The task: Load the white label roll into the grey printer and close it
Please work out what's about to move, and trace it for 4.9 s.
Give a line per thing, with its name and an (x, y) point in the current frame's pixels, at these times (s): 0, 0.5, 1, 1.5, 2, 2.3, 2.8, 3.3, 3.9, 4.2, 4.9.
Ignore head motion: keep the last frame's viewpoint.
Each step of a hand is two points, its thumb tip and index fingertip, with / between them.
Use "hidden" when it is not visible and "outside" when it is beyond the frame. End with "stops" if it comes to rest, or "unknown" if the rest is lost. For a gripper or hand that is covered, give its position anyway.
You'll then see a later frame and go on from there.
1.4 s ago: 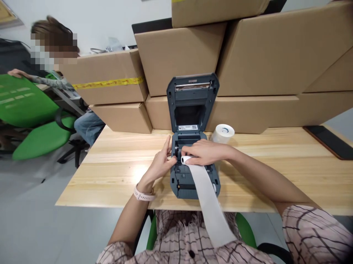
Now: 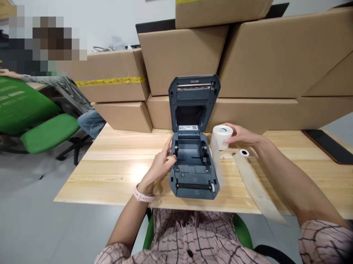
grey label printer with hinged lid: (192, 142) (192, 142) (192, 142) (192, 142) (192, 142) (192, 142) (192, 142) (192, 142) (192, 138) (193, 143) (195, 162)
large white label roll: (222, 137) (192, 150) (189, 153) (190, 151) (190, 151) (190, 151) (190, 151) (190, 151) (190, 151) (190, 151) hidden
left hand: (176, 156)/(171, 136) (174, 158)/(171, 137) (174, 157)/(171, 137) (175, 157)/(173, 138) (176, 155)/(174, 139) (177, 155)/(174, 140) (178, 154)/(174, 139) (181, 157)/(174, 139) (172, 147)/(168, 136) (164, 143)/(164, 134) (198, 167)/(192, 133)
right hand: (224, 142)/(216, 130) (190, 159)/(184, 144) (185, 163)/(181, 148) (199, 206)/(184, 178) (195, 219)/(185, 179) (196, 219)/(184, 180) (196, 220)/(181, 181) (200, 228)/(179, 187) (233, 62)/(216, 67) unknown

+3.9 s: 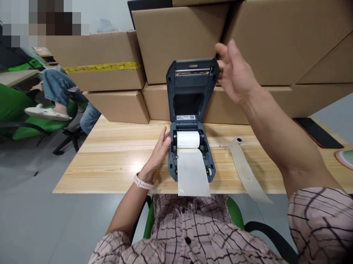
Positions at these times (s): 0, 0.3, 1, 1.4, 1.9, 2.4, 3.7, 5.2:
grey label printer with hinged lid: (190, 127) (191, 131) (193, 147) (193, 146) (190, 151) (190, 151) (192, 149) (189, 126)
left hand: (170, 135)/(166, 125) (162, 131)/(162, 124) (197, 148)/(190, 118) (193, 154)/(190, 126) (189, 189)/(193, 191) (169, 180)/(170, 168) (167, 172)/(167, 154) (172, 146)/(170, 125)

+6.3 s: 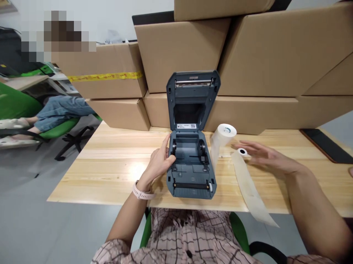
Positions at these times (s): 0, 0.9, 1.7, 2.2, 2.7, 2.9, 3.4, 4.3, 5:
grey label printer with hinged lid: (190, 139) (190, 139) (190, 139) (190, 139) (190, 139) (190, 139) (190, 147) (190, 160) (191, 160)
small paper roll with black core: (240, 154) (186, 155) stops
left hand: (172, 157)/(169, 134) (172, 156)/(171, 136) (176, 155)/(171, 136) (179, 154)/(171, 135) (177, 151)/(171, 135) (173, 145)/(168, 135) (152, 137)/(150, 128) (174, 183)/(165, 168) (194, 204)/(185, 224)
right hand: (249, 154)/(238, 141) (192, 169)/(183, 164) (204, 194)/(185, 191) (205, 197)/(187, 191) (204, 212)/(190, 193) (247, 179)/(235, 133) unknown

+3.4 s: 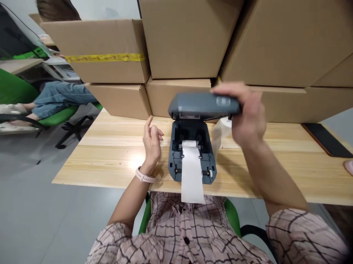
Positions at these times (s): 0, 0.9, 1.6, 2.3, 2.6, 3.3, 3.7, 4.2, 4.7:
grey label printer with hinged lid: (192, 133) (192, 148) (193, 146) (196, 145) (196, 138) (192, 124) stops
small paper roll with black core: (189, 144) (189, 144) (189, 144) (189, 144) (189, 144) (189, 144) (189, 144) (190, 147) (258, 152)
left hand: (155, 125)/(152, 116) (175, 168)/(167, 155) (194, 188)/(185, 206) (169, 175)/(169, 155) (172, 144)/(168, 128) (185, 142)/(177, 121) (185, 142)/(176, 122) stops

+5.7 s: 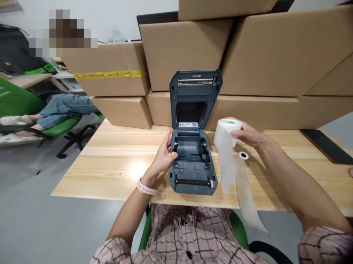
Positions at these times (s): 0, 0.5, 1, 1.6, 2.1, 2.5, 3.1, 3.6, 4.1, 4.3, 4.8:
grey label printer with hinged lid: (192, 136) (192, 136) (192, 136) (192, 136) (192, 136) (192, 136) (192, 135) (192, 156) stops
large white label roll: (227, 133) (191, 150) stops
left hand: (177, 154)/(170, 129) (178, 153)/(170, 129) (179, 152)/(174, 130) (182, 151)/(174, 131) (188, 162)/(174, 132) (187, 181)/(190, 158) (183, 194)/(193, 193) (189, 192)/(182, 178) (189, 190)/(188, 174) (189, 204)/(180, 184) (192, 199)/(191, 214)
right hand: (227, 133)/(218, 122) (183, 162)/(183, 148) (187, 163)/(179, 150) (199, 193)/(187, 178) (198, 210)/(184, 177) (206, 224)/(187, 178) (231, 59)/(205, 73) (205, 192)/(197, 165) (199, 205)/(196, 169) stops

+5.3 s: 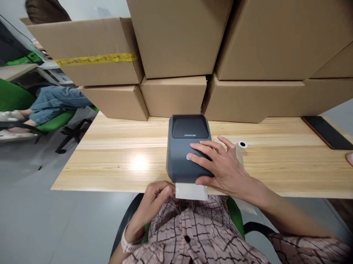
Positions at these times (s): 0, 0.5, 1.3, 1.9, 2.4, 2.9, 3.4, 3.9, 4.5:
grey label printer with hinged lid: (189, 148) (189, 148) (192, 132) (189, 124) stops
large white label roll: (188, 139) (188, 139) (188, 139) (188, 139) (186, 138) (228, 116) (218, 123) stops
small paper roll with black core: (241, 146) (241, 146) (241, 146) (241, 146) (241, 146) (241, 146) (241, 146) (240, 146) (192, 139)
left hand: (171, 185)/(173, 199) (173, 175)/(166, 146) (160, 128)/(163, 116) (177, 135)/(170, 123) (176, 135)/(174, 132) (176, 136)/(175, 133) (176, 135)/(174, 133) (177, 143)/(176, 131) (173, 145)/(178, 130)
right hand: (194, 186)/(185, 155) (207, 188)/(212, 144) (211, 141)/(227, 81) (195, 104)/(214, 57) (181, 148)/(173, 123) (226, 127)/(219, 89) (217, 130)/(216, 106) (237, 151)/(229, 141) (187, 146)/(184, 137)

